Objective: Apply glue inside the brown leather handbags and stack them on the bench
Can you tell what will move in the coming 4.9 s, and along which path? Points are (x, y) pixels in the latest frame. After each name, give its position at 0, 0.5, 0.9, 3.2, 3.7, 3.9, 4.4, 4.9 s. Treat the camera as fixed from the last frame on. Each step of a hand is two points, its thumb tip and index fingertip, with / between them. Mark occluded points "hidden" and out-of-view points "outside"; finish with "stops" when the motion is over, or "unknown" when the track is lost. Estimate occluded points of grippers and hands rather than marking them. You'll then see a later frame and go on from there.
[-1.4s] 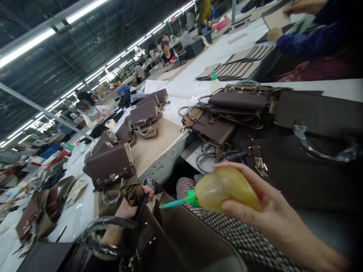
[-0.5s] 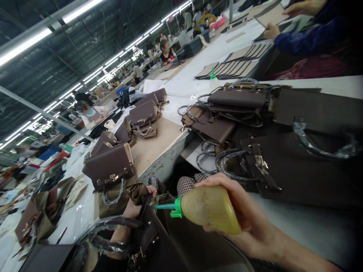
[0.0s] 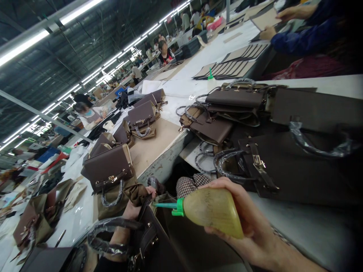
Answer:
yellow glue bottle with green nozzle: (211, 211) (220, 201) (222, 209) (237, 192) (243, 198) (241, 203) (253, 186) (229, 184)
brown leather handbag: (170, 246) (174, 240) (175, 238) (182, 237) (183, 238) (183, 239) (177, 213) (185, 209)
left hand: (148, 194)/(157, 191) (149, 198)/(155, 196) (155, 198)/(157, 193) (175, 191)/(178, 181) (177, 191)/(180, 183) (177, 192)/(180, 185) (168, 190)/(171, 182) (178, 211)/(182, 205)
right hand: (205, 224)/(211, 188) (214, 212)/(221, 180) (227, 220)/(222, 189) (233, 203)/(227, 181) (240, 210)/(232, 187) (238, 214)/(231, 191) (249, 188)/(248, 179) (224, 190)/(225, 174)

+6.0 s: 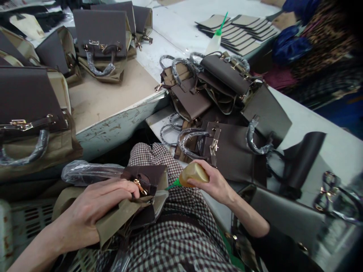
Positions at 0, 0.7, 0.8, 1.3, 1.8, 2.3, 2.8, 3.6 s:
yellow glue bottle with green nozzle: (192, 175) (195, 180) (194, 183) (200, 182) (198, 195) (205, 219) (200, 193) (209, 199)
brown leather handbag: (133, 198) (123, 212) (122, 213) (123, 216) (128, 216) (129, 215) (131, 211) (132, 207)
left hand: (129, 217)/(137, 205) (117, 256)/(131, 234) (114, 263)/(131, 240) (118, 269)/(138, 249) (121, 258)/(136, 244) (121, 262)/(136, 244) (121, 261)/(136, 240) (118, 245)/(131, 232)
right hand: (188, 179)/(191, 165) (191, 183)/(194, 170) (188, 187)/(192, 173) (196, 180)/(197, 177) (195, 192)/(193, 189) (201, 215)/(194, 208) (196, 191)/(199, 185) (209, 195)/(201, 188)

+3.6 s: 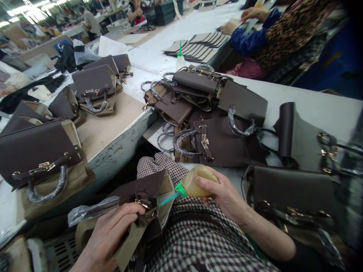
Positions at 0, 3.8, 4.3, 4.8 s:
yellow glue bottle with green nozzle: (199, 182) hidden (221, 121) (206, 157)
brown leather handbag: (139, 202) (84, 106) stops
brown leather handbag: (196, 85) (186, 73) (144, 155) (152, 186)
left hand: (132, 230)/(141, 220) (177, 77)/(173, 77) (123, 165)/(123, 159) (117, 196)/(113, 194)

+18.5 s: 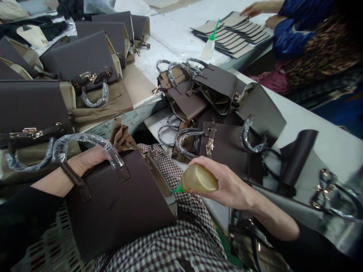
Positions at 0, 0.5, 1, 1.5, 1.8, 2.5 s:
yellow glue bottle with green nozzle: (198, 180) (201, 175) (206, 159) (191, 150) (192, 155) (197, 163)
right hand: (190, 191)/(190, 167) (196, 179)/(194, 168) (201, 163)/(208, 149) (185, 153)/(191, 141) (187, 159)/(190, 147) (192, 166)/(196, 154)

